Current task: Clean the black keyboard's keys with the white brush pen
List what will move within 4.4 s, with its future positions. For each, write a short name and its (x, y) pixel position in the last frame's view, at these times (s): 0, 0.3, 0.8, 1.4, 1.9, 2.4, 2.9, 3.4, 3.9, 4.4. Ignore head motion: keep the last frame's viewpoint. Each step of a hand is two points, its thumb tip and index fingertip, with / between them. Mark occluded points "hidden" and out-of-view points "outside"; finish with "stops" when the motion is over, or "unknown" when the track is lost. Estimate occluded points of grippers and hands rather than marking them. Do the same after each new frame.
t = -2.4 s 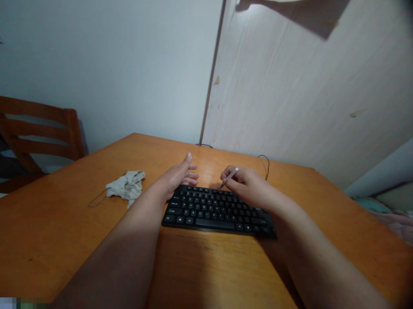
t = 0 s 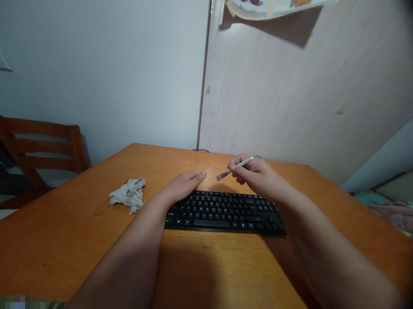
white brush pen: (235, 168) (249, 181) (243, 191) (244, 195) (245, 202) (248, 205) (251, 207) (249, 191) (250, 199) (253, 204)
left hand: (207, 174)/(205, 184) (224, 222)/(216, 186) (221, 242)/(221, 190) (220, 241)/(218, 190) (220, 240)/(216, 190) stops
right hand: (230, 167)/(231, 172) (245, 178)/(247, 183) (241, 191)/(239, 194) (242, 194)/(241, 200) (243, 200)/(243, 207) (244, 203)/(244, 211) (246, 202)/(247, 210) (246, 188)/(245, 195) (247, 197)/(247, 204) (249, 201)/(251, 209)

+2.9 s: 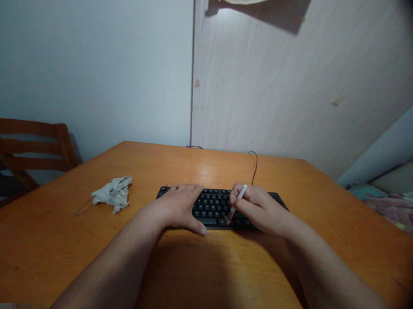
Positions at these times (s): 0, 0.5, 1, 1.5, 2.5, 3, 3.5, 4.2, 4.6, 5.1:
white brush pen: (236, 203) (235, 187) (236, 195) (238, 201) (242, 185) (238, 191) (242, 198) (237, 198) (242, 184) (246, 194)
right hand: (232, 199)/(232, 207) (233, 184)/(232, 191) (233, 194)/(233, 201) (235, 197)/(236, 206) (238, 183)/(237, 190) (236, 190)/(236, 197) (239, 194)/(240, 203) (235, 191)/(235, 199) (238, 184)/(238, 190) (242, 191)/(244, 199)

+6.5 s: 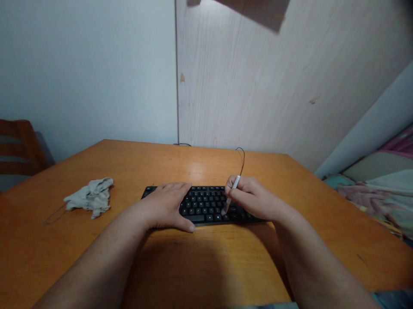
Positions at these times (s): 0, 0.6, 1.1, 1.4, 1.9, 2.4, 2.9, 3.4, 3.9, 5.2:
white brush pen: (232, 195) (239, 190) (226, 198) (237, 190) (240, 179) (241, 176) (240, 185) (249, 199) (252, 177) (271, 176)
left hand: (194, 231)/(191, 186) (194, 230)/(191, 185) (193, 231)/(192, 186) (193, 231)/(191, 185) (193, 231)/(190, 185) (193, 231)/(191, 185) (200, 230)/(194, 183) (204, 229)/(198, 181) (229, 233)/(219, 182) (223, 228)/(214, 184)
right hand: (228, 191)/(229, 200) (233, 184)/(238, 192) (219, 190)/(224, 203) (232, 182)/(237, 191) (237, 175)/(240, 183) (237, 171)/(240, 180) (236, 179)/(241, 188) (241, 190)/(249, 203) (248, 174)/(248, 178) (268, 175)/(267, 179)

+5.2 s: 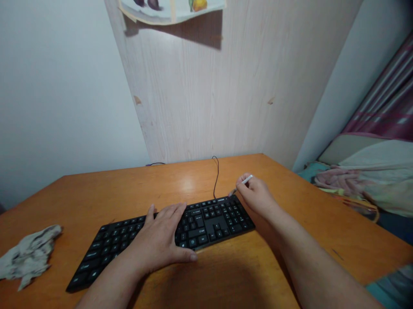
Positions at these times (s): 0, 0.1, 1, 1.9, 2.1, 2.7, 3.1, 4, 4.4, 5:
white brush pen: (241, 185) (239, 186) (248, 183) (223, 197) (224, 198) (226, 199) (222, 198) (235, 193) (243, 189) (247, 187)
right hand: (237, 184)/(237, 188) (236, 184)/(236, 187) (245, 183)/(246, 188) (220, 197)/(220, 201) (222, 197)/(223, 203) (223, 197)/(224, 203) (218, 193)/(222, 198) (232, 189)/(235, 196) (240, 185)/(244, 192) (244, 183)/(248, 190)

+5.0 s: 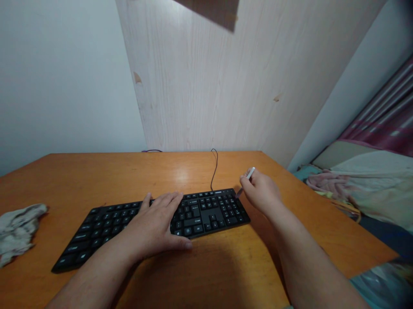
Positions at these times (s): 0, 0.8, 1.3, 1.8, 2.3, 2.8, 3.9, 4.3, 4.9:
white brush pen: (245, 182) (225, 192) (239, 183) (232, 191) (232, 190) (231, 193) (233, 185) (235, 192) (235, 190)
right hand: (243, 177)/(246, 185) (224, 189)/(224, 194) (237, 180)/(238, 186) (229, 190)/(229, 196) (228, 188)/(228, 195) (229, 192)/(229, 199) (229, 186)/(229, 192) (230, 191)/(233, 200) (231, 187)/(233, 196)

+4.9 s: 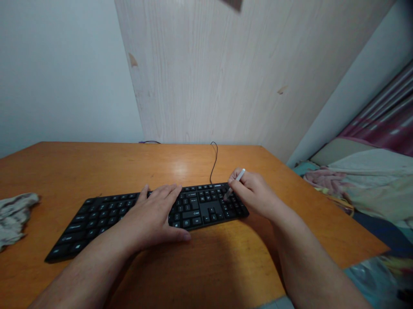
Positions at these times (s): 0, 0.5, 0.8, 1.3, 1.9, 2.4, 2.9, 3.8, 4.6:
white brush pen: (235, 184) (237, 190) (239, 175) (241, 186) (241, 190) (239, 179) (240, 177) (245, 179) (250, 171)
right hand: (231, 180)/(233, 190) (232, 184)/(236, 195) (234, 173)/(235, 181) (238, 182)/(241, 194) (236, 185)/(240, 195) (234, 178)/(236, 187) (236, 174)/(238, 185) (239, 178)/(244, 188) (246, 168)/(247, 175)

